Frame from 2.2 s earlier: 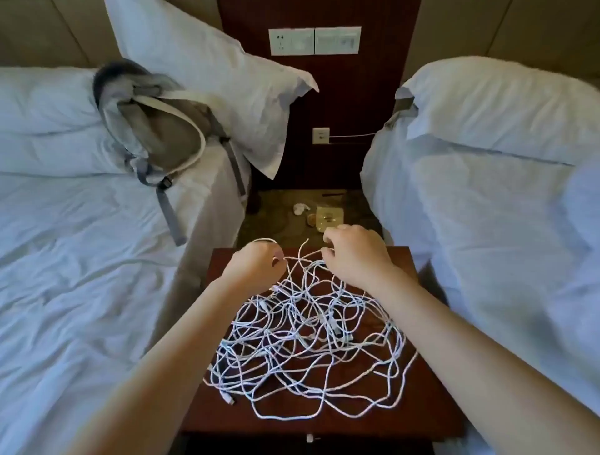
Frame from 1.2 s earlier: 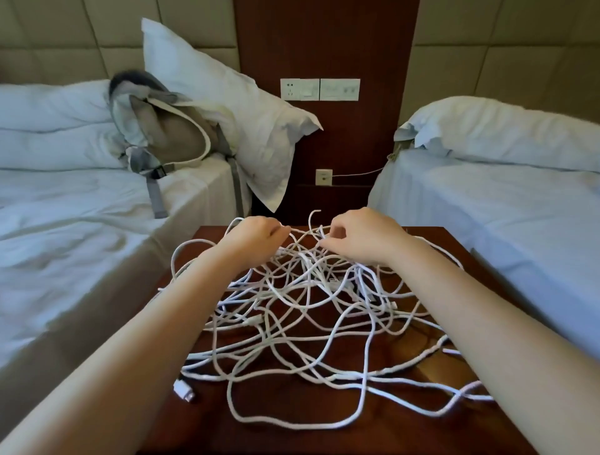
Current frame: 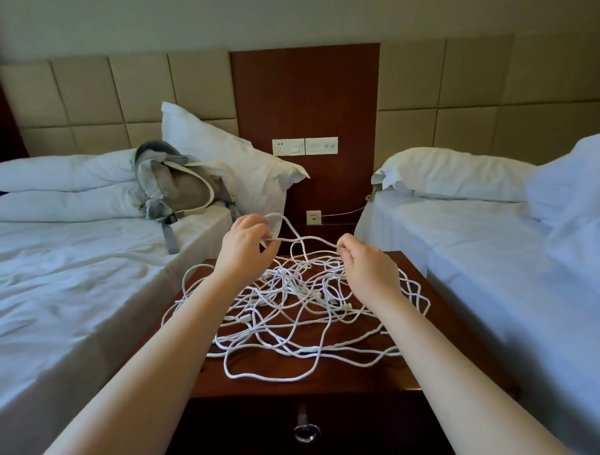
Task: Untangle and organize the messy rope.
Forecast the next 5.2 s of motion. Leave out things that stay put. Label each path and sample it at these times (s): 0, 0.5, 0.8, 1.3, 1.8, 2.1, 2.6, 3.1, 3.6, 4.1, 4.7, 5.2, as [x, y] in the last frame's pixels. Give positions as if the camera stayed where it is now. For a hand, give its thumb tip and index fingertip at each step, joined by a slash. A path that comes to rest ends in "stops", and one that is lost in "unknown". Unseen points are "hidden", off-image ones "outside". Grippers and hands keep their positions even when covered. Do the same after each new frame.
single white cable: hidden hidden hidden hidden [298, 213] [285, 219] [292, 222] [286, 219] [307, 239] [295, 231] [270, 265] [279, 263]
left hand: [276, 239]/[269, 245] [275, 268]/[262, 293] [277, 242]/[270, 255] [275, 265]/[271, 270] [280, 243]/[272, 233] [286, 197]/[279, 210] [262, 185]/[272, 202] [276, 224]/[276, 198] [308, 249]/[293, 261] [307, 217]/[307, 233] [261, 266]/[267, 275] [284, 266]/[283, 280]
right hand: [342, 243]/[339, 249] [334, 263]/[326, 262] [301, 239]/[299, 245] [296, 265]/[299, 269] [291, 223]/[290, 228] [289, 225]/[285, 225] [315, 263]/[309, 253] [297, 214]/[292, 217] [309, 227]/[299, 226] [287, 275]/[290, 285] [314, 263]/[312, 268] [319, 255]/[314, 246]

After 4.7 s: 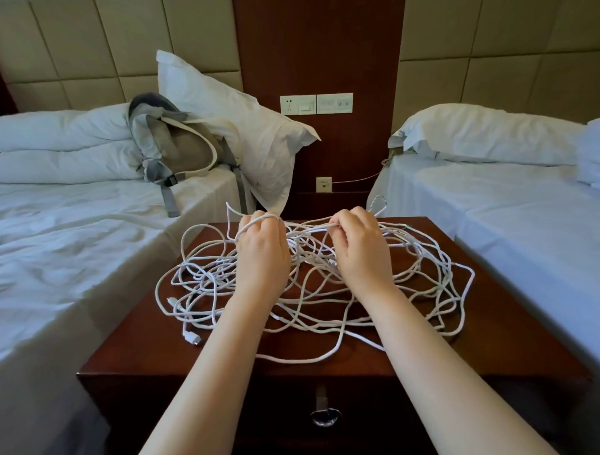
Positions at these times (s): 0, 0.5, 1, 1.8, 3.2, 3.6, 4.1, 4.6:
single white cable: [281, 225] [292, 222] [334, 226] [242, 187] [292, 220] [254, 199] [240, 193] [253, 232]
left hand: [271, 227]/[278, 237] [299, 225]/[298, 242] [340, 231]/[333, 269] [257, 184]/[274, 180] [298, 204]/[290, 247] [251, 176]/[264, 220] [235, 175]/[241, 222] [255, 216]/[255, 255]
right hand: [334, 224]/[331, 230] [342, 213]/[334, 203] [350, 196]/[339, 197] [308, 236]/[309, 249] [332, 228]/[327, 232] [334, 231]/[331, 231] [343, 233]/[341, 227] [294, 340]/[279, 271]

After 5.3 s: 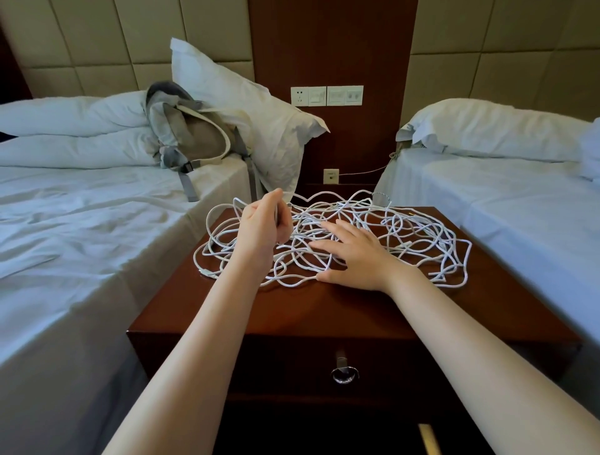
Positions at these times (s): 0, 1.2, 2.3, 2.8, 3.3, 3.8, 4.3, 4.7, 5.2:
single white cable: [278, 209] [257, 193] [317, 218] [258, 185] [242, 192] [282, 204] [340, 243] [276, 175] [289, 196]
left hand: [282, 196]/[282, 229] [269, 192]/[280, 205] [329, 206]/[326, 229] [277, 182]/[288, 187] [252, 183]/[266, 190] [291, 208]/[293, 222] [360, 231]/[345, 260] [285, 168]/[296, 174] [291, 189]/[290, 211]
right hand: [315, 274]/[307, 241] [321, 225]/[324, 240] [327, 228]/[324, 243] [316, 232]/[327, 249] [344, 221]/[344, 237] [350, 201]/[339, 206] [358, 203]/[343, 211] [314, 237]/[328, 257] [352, 201]/[344, 213]

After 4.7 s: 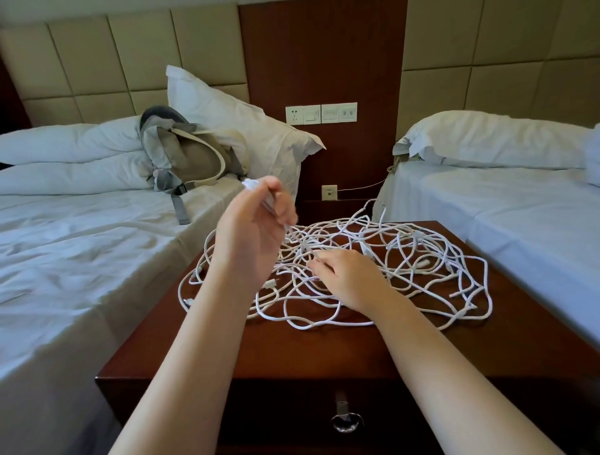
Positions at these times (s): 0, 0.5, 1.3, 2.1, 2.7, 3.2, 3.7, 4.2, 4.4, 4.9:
single white cable: [262, 195] [277, 217] [307, 276] [314, 271] [311, 271] [320, 280] [326, 256] [323, 233] [312, 230] [287, 233]
left hand: [271, 187]/[281, 193] [279, 210]/[277, 234] [308, 276]/[301, 296] [322, 261]/[314, 280] [308, 260]/[309, 276] [308, 256]/[306, 262] [311, 224]/[313, 226] [295, 216]/[317, 241] [280, 209]/[307, 239] [254, 210]/[269, 238]
right hand: [308, 260]/[324, 281] [346, 220]/[339, 233] [323, 253]/[307, 270] [320, 244]/[318, 271] [320, 251]/[325, 271] [320, 246]/[339, 275] [334, 226]/[336, 254] [339, 206]/[336, 241] [330, 205]/[323, 239] [307, 242]/[321, 278]

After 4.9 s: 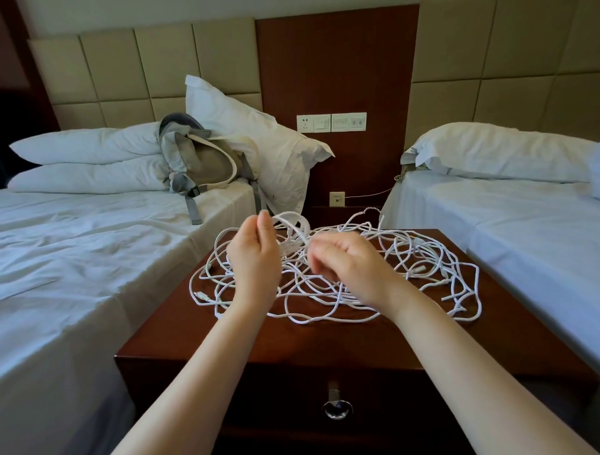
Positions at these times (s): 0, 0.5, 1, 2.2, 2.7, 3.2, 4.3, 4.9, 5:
single white cable: [289, 234] [322, 232] [385, 276] [352, 245] [347, 262] [304, 239] [348, 259] [304, 226] [310, 228]
left hand: [260, 211]/[273, 238] [298, 205]/[308, 233] [376, 259]/[371, 291] [344, 228]/[346, 258] [338, 247]/[334, 271] [289, 221]/[292, 244] [337, 244]/[340, 268] [286, 214]/[295, 238] [293, 214]/[302, 239]
right hand: [307, 241]/[317, 274] [327, 245]/[344, 267] [369, 203]/[385, 231] [335, 244]/[342, 256] [349, 219]/[354, 242] [305, 259]/[309, 273] [348, 216]/[351, 239] [311, 252]/[316, 270] [319, 249]/[320, 265]

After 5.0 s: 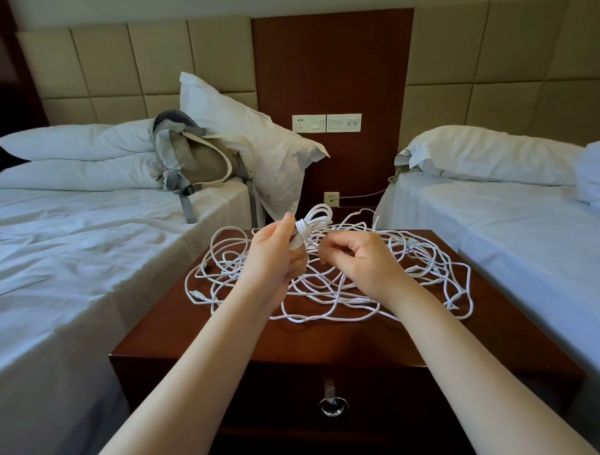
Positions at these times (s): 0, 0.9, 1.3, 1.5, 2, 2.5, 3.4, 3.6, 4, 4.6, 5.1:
single white cable: [307, 227] [332, 286] [324, 274] [315, 268] [310, 265] [315, 259] [321, 253] [319, 257] [327, 249] [318, 247] [320, 258]
left hand: [291, 213]/[299, 238] [334, 263]/[315, 286] [311, 246]/[315, 277] [301, 247]/[310, 267] [299, 248]/[304, 259] [326, 267]/[320, 259] [330, 254]/[329, 263] [327, 256]/[327, 267] [320, 241]/[324, 248] [320, 245]/[326, 247] [326, 245]/[329, 250]
right hand: [316, 248]/[317, 264] [337, 269]/[334, 281] [329, 252]/[330, 259] [322, 252]/[324, 262] [316, 257]/[313, 259] [326, 253]/[323, 252] [343, 251]/[338, 253] [334, 249]/[332, 252] [327, 239]/[330, 241] [329, 245]/[332, 242] [326, 247]/[329, 240]

